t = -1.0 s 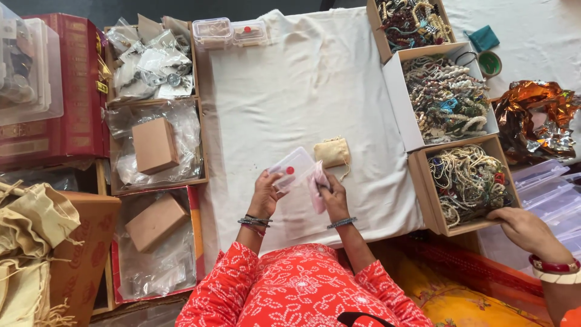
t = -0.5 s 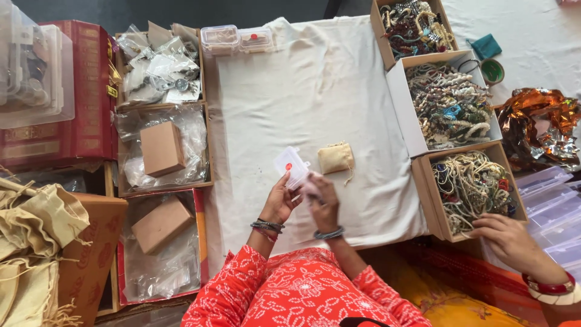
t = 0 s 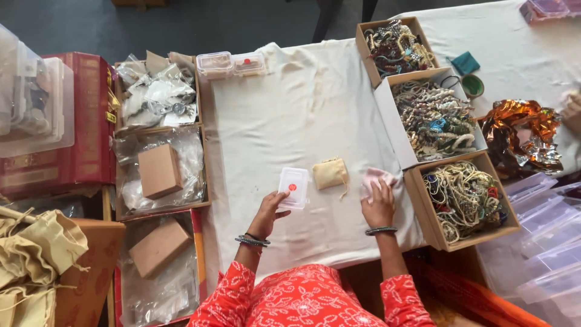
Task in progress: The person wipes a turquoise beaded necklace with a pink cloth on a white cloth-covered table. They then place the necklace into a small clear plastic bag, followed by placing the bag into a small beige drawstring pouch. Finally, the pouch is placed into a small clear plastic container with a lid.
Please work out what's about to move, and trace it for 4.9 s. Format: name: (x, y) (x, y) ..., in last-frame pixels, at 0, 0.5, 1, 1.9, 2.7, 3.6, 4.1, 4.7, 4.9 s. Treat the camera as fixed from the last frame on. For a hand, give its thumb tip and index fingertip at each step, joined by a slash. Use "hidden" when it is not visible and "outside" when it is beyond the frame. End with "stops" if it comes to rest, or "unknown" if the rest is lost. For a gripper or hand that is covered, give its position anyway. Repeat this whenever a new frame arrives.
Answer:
small clear plastic container with red sticker: (293, 188) (297, 212) (290, 211) (285, 175) stops
small beige drawstring pouch: (330, 174) (330, 174) (330, 174) (335, 175) (291, 178) stops
left hand: (285, 193)/(291, 195) (282, 194)/(286, 195) (283, 204)/(282, 202) (283, 195)/(265, 173) (287, 197)/(279, 176) (291, 203)/(289, 182) (285, 203)/(292, 183) (289, 203)/(284, 188) (288, 204)/(283, 187)
right hand: (361, 198)/(369, 182) (310, 222)/(304, 195) (301, 200)/(305, 196) (341, 179)/(347, 178) (301, 182)/(305, 178) (313, 183)/(313, 175) (304, 187)/(307, 188) (296, 169)/(296, 161) (295, 170)/(295, 166)

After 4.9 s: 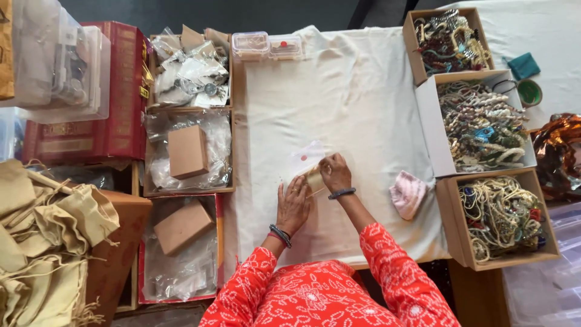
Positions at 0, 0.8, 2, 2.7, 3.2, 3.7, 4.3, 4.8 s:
small clear plastic container with red sticker: (309, 173) (309, 173) (309, 173) (309, 173) (310, 176) (311, 181) (312, 186) (312, 191)
small beige drawstring pouch: (310, 177) (314, 179) (311, 176) (315, 176) (313, 180) (311, 183) (312, 188) (312, 192)
left hand: (308, 203)/(306, 184) (311, 200)/(311, 179) (302, 206)/(302, 185) (302, 203)/(301, 188) (299, 203)/(302, 185) (300, 200)/(294, 180) (302, 200)/(298, 183) (303, 217)/(290, 195)
right hand: (320, 168)/(321, 165) (322, 181)/(321, 169) (329, 190)/(319, 178) (305, 194)/(301, 178) (318, 160)/(317, 137) (324, 187)/(322, 177) (329, 201)/(323, 186) (333, 212)/(327, 193)

